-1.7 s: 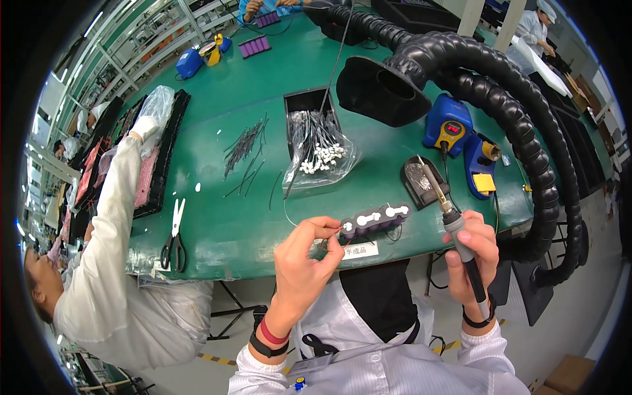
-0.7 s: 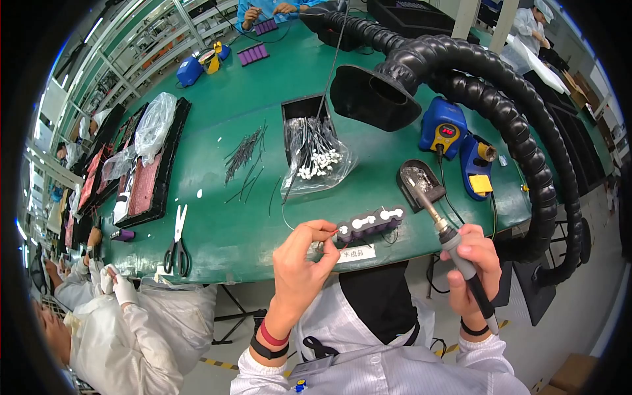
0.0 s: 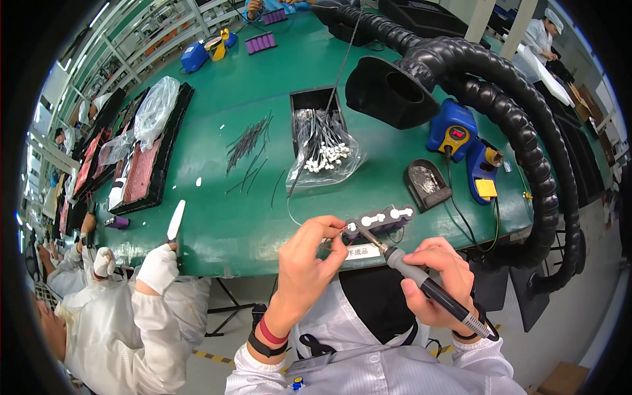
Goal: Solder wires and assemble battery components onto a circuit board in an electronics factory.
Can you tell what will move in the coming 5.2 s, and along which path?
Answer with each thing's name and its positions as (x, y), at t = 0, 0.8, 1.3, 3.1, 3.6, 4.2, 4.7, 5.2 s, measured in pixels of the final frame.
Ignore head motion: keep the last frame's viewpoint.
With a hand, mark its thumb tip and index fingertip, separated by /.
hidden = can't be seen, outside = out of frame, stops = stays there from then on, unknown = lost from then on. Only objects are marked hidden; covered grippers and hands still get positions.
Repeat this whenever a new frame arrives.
soldering iron with grey and black handle: (415, 275) (408, 270) (408, 270) (408, 272) (407, 270) (409, 272) (412, 271) (471, 240)
right hand: (402, 283)/(411, 257) (397, 277)/(406, 256) (396, 277)/(405, 256) (396, 278)/(403, 257) (395, 277)/(403, 257) (395, 278)/(404, 256) (398, 277)/(407, 254) (464, 250)/(472, 229)

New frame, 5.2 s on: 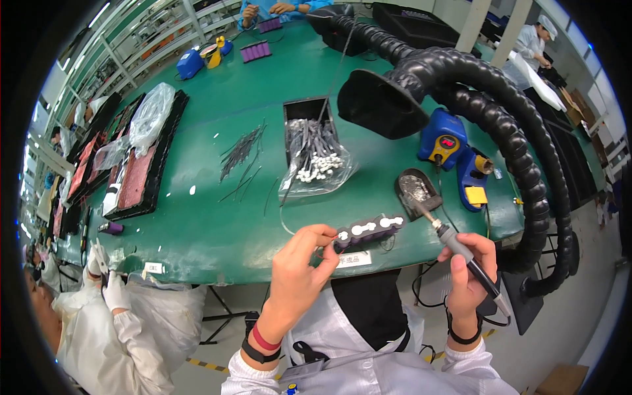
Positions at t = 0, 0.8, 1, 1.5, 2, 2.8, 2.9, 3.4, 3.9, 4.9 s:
soldering iron with grey and black handle: (457, 247) (507, 202) (504, 188) (492, 175) (492, 175) (492, 175) (492, 175) (492, 175) (492, 175) hidden
purple battery pack with circuit board and wires: (368, 233) (365, 232) (368, 233) (366, 232) (365, 235) (335, 234) (291, 244) (229, 236) (204, 234) (204, 234)
left hand: (330, 248)/(328, 242) (321, 249)/(319, 243) (325, 246)/(323, 241) (326, 247)/(324, 242) (331, 252)/(313, 226) (304, 261)/(302, 252) (304, 269)/(303, 261) (250, 296)/(249, 291) (247, 289)/(244, 284) (361, 323)/(360, 316)
right hand: (451, 256)/(459, 236) (502, 199)/(504, 190) (496, 186)/(497, 175) (415, 240)/(421, 210) (379, 245)/(384, 227) (329, 244)/(334, 222) (290, 244)/(295, 225) (213, 227)/(213, 220) (176, 224)/(188, 206) (234, 230)/(211, 228)

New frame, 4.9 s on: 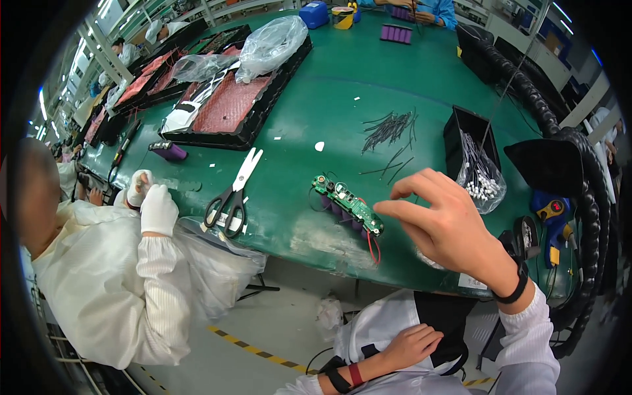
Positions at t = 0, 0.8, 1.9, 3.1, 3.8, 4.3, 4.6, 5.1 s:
right hand: (406, 219)/(386, 207) (404, 243)/(385, 225) (443, 274)/(438, 262) (442, 271)/(447, 250) (441, 271)/(450, 239) stops

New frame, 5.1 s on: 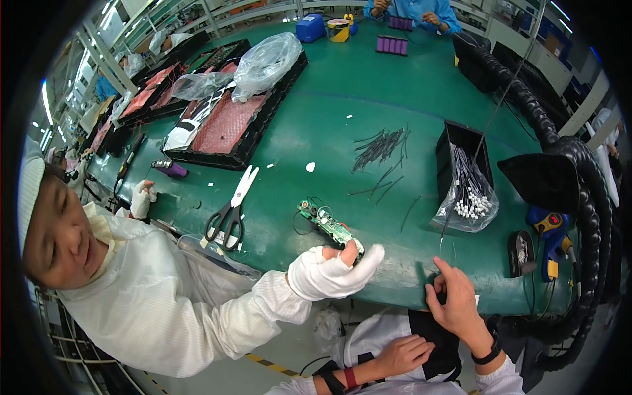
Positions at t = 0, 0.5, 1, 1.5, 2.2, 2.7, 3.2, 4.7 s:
left hand: (428, 351)/(431, 346) (428, 350)/(431, 345) (427, 351)/(430, 345) (427, 354)/(431, 348) (430, 292)/(422, 286) (416, 263)/(414, 263) (396, 201)/(395, 183) (371, 153)/(370, 147)
right hand: (431, 288)/(436, 258) (430, 288)/(436, 259) (430, 288)/(435, 260) (448, 284)/(462, 263) (457, 316)/(464, 313) (489, 320)/(492, 319) (489, 298)/(492, 300) (480, 295)/(484, 297)

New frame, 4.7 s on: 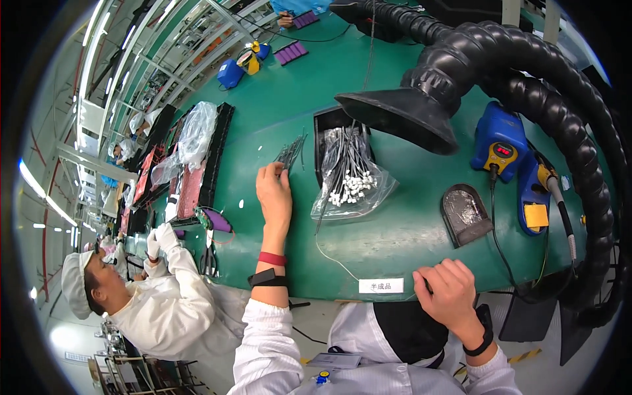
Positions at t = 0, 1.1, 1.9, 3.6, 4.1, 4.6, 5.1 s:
left hand: (283, 170)/(281, 166) (351, 257)/(354, 237) (352, 248)/(351, 230) (381, 267)/(375, 241) (376, 296)/(366, 265) outside/(316, 394) outside
right hand: (418, 274)/(424, 276) (454, 341)/(457, 348) (430, 375)/(439, 364) (417, 349)/(400, 351) outside outside outside

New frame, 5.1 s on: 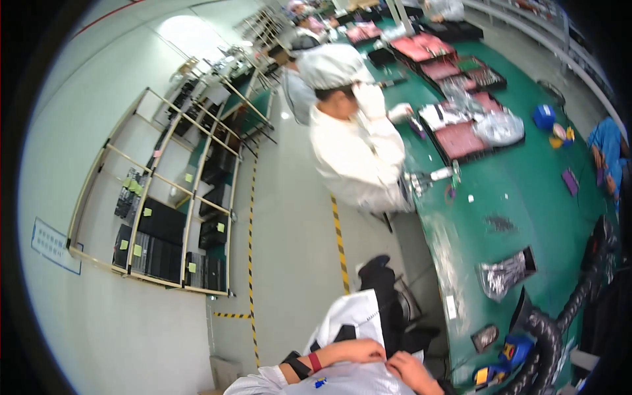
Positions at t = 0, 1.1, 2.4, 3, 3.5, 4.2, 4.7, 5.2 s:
left hand: (380, 361)/(383, 360) (303, 310)/(307, 311) (343, 361)/(350, 362) (378, 342)/(388, 342) (370, 351)/(379, 348) (370, 331)/(376, 331) (359, 323)/(366, 323) (363, 319)/(368, 320)
right hand: (387, 369)/(389, 365) (302, 316)/(310, 314) (347, 367)/(352, 367) (374, 369)/(380, 370) (393, 378)/(397, 376) (387, 379)/(385, 376) (364, 360)/(365, 356) (368, 366)/(370, 360)

